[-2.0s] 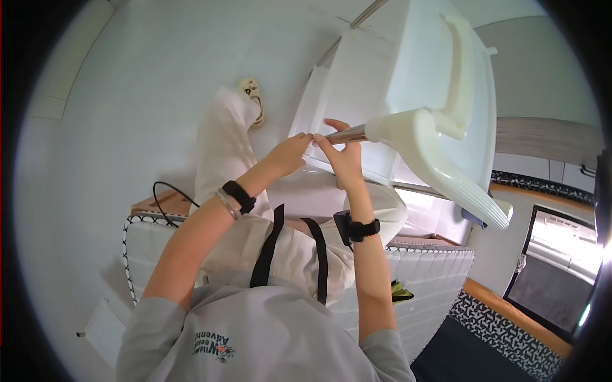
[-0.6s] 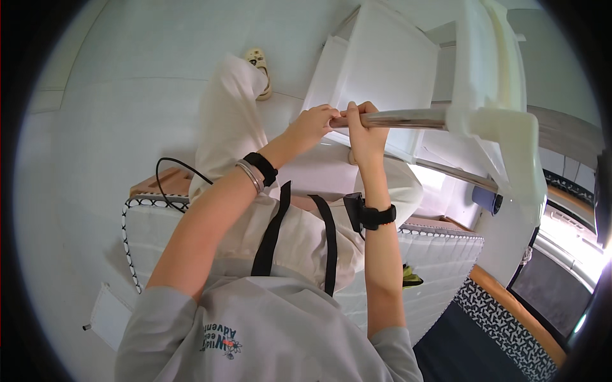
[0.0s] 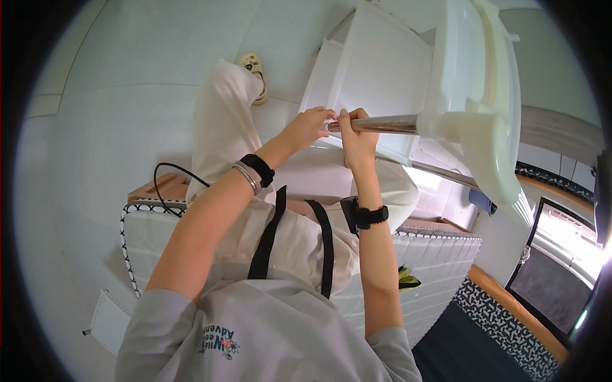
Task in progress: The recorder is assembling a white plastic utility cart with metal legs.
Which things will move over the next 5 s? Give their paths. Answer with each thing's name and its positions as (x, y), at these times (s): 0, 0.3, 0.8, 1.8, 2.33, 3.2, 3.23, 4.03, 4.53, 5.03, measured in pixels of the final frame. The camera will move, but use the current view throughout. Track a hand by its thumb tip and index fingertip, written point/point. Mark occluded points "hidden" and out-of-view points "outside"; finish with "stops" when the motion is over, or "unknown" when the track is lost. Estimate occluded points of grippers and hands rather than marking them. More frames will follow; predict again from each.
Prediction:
white plastic utility cart: (421, 100) (419, 101) (419, 96) (433, 100) (444, 102) (475, 83) (470, 81) (450, 74) (442, 87) (443, 74)
left hand: (330, 134)/(336, 116) (331, 134)/(336, 118) (338, 137)/(340, 126) (333, 136)/(337, 126) (344, 152)/(348, 136) (385, 23)/(384, 33) (396, 8)/(396, 21) (435, 63)/(416, 59) outside (353, 41)/outside
right hand: (342, 113)/(345, 123) (340, 113)/(343, 124) (344, 114)/(350, 121) (349, 106)/(351, 118) (315, 125)/(330, 108) (362, 99)/(355, 115) (362, 99)/(355, 116) (394, 160)/(388, 169) (460, 195)/(455, 195) (471, 165)/(471, 165)

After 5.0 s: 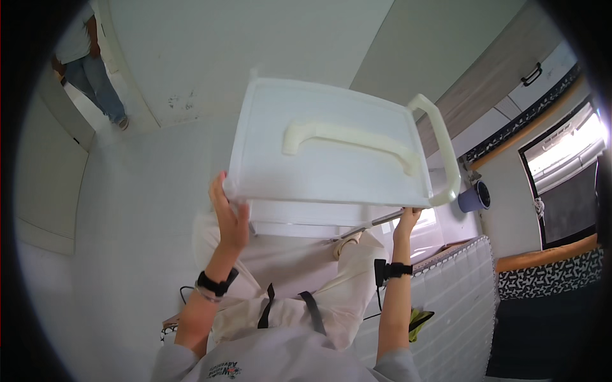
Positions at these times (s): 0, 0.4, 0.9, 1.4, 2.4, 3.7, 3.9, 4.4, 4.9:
white plastic utility cart: (327, 162) (333, 180) (348, 185) (343, 159) (345, 155) (352, 148) stops
cream plastic cart handle: (352, 137) (352, 137) (352, 137) (352, 137) (408, 146) (374, 187) (361, 184) (359, 185) (361, 195)
left hand: (242, 200)/(220, 175) (310, 297)/(308, 270) (252, 183)/(269, 169) (283, 208)/(273, 184) (283, 211)/(274, 184) (320, 185)/(309, 167) (315, 185)/(306, 170) (314, 186)/(304, 170) (276, 185)/(293, 180)
right hand: (409, 199)/(410, 199) (414, 184)/(423, 184) (398, 229)/(414, 211) (409, 183)/(414, 170) (437, 177)/(437, 174) (461, 186)/(446, 186) (399, 190)/(409, 181) (347, 182)/(354, 179) (377, 175)/(378, 188)

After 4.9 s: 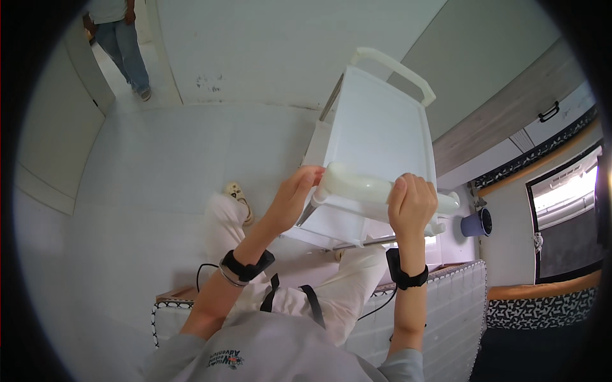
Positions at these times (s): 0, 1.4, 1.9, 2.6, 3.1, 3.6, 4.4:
white plastic utility cart: (375, 153) (377, 153) (376, 157) (372, 169) (365, 176) (364, 172) (368, 172)
cream plastic cart handle: (387, 192) (387, 211) (379, 207) (375, 204) stops
left hand: (310, 172)/(323, 171) (324, 206)/(327, 165) (315, 210)/(312, 179) (283, 232)/(281, 215) (298, 228)/(287, 216) (295, 225)/(287, 215) (298, 224)/(292, 213)
right hand: (403, 177)/(401, 189) (389, 195)/(392, 206) (393, 191)/(395, 202) (320, 234)/(326, 224) (295, 220)/(300, 217) (292, 215)/(296, 214) (290, 218)/(295, 216)

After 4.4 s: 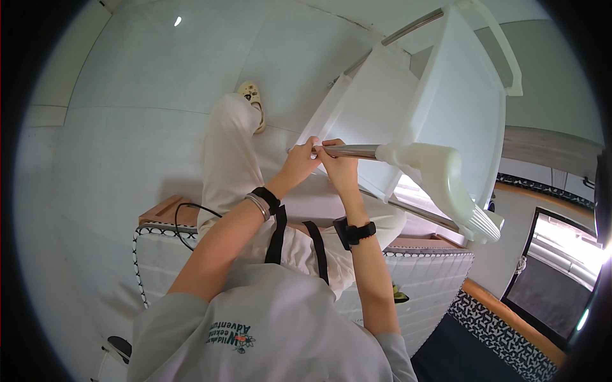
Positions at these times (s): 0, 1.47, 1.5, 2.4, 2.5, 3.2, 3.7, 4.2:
white plastic utility cart: (421, 124) (439, 116) (442, 118) (470, 158) (474, 162) (465, 175) (466, 181) (466, 182)
left hand: (322, 154)/(319, 139) (330, 154)/(335, 121) (338, 153)/(344, 114) (383, 154)/(421, 118) (380, 152)/(413, 112) (394, 149)/(397, 90) (396, 146)/(402, 94) (391, 160)/(418, 110)
right hand: (318, 148)/(324, 146) (365, 198)/(372, 194) (378, 213)/(384, 211) (447, 193)/(469, 186) (497, 218)/(508, 213) (511, 215)/(495, 206) (516, 221)/(501, 212) (507, 230)/(494, 222)

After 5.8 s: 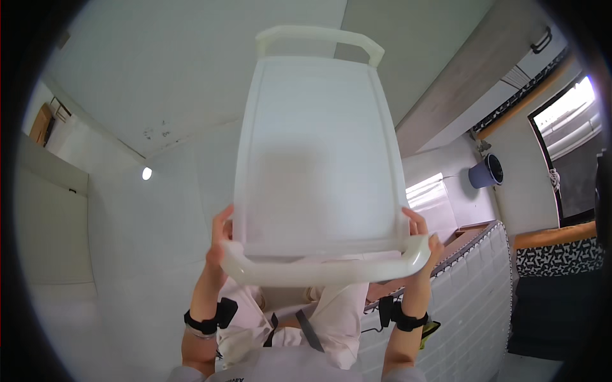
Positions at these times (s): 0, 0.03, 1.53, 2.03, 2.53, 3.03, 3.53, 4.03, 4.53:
white plastic utility cart: (320, 162) (320, 156) (308, 129) (289, 119) (282, 113) (223, 115) (207, 104) (192, 107) (200, 115)
cream plastic cart handle: (325, 272) (325, 270) (303, 245) (276, 234) (260, 215) (133, 154) (121, 147) stops
left hand: (219, 238)/(236, 205) (221, 237)/(237, 202) (232, 192)/(233, 197) (217, 177)/(215, 183) (206, 158)/(207, 164) (165, 176)/(136, 170) (138, 182)/(124, 187) (225, 171)/(216, 194) (221, 163)/(212, 183)
right hand: (432, 227)/(405, 210) (434, 225)/(404, 207) (368, 197)/(382, 200) (346, 191)/(360, 197) (323, 179)/(343, 186) (309, 135)/(311, 135) (305, 75)/(315, 80) (292, 69)/(294, 76) (279, 68)/(284, 71)

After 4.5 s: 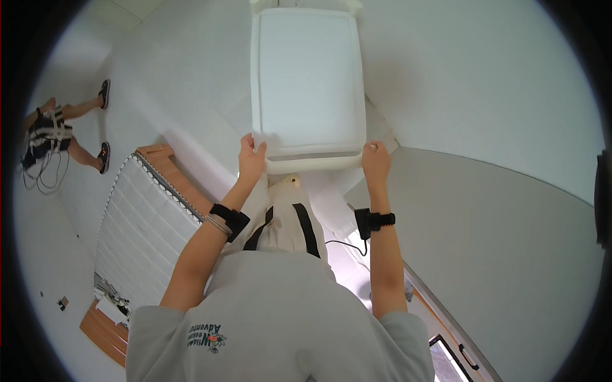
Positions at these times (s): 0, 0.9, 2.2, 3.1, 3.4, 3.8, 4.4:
white plastic utility cart: (309, 84) (314, 97) (264, 39) (236, 16) (236, 16) hidden hidden
left hand: (267, 140)/(255, 134) (257, 132)/(254, 137) (193, 149)/(192, 141) (132, 201)/(132, 201) (120, 192)/(122, 193) (94, 187)/(97, 190) (81, 199)/(83, 201)
right hand: (369, 143)/(374, 143) (364, 139)/(368, 142) (247, 86)/(248, 82) (180, 50)/(191, 42) (97, 48)/(118, 27) (79, 57)/(91, 47) (77, 95)/(78, 95)

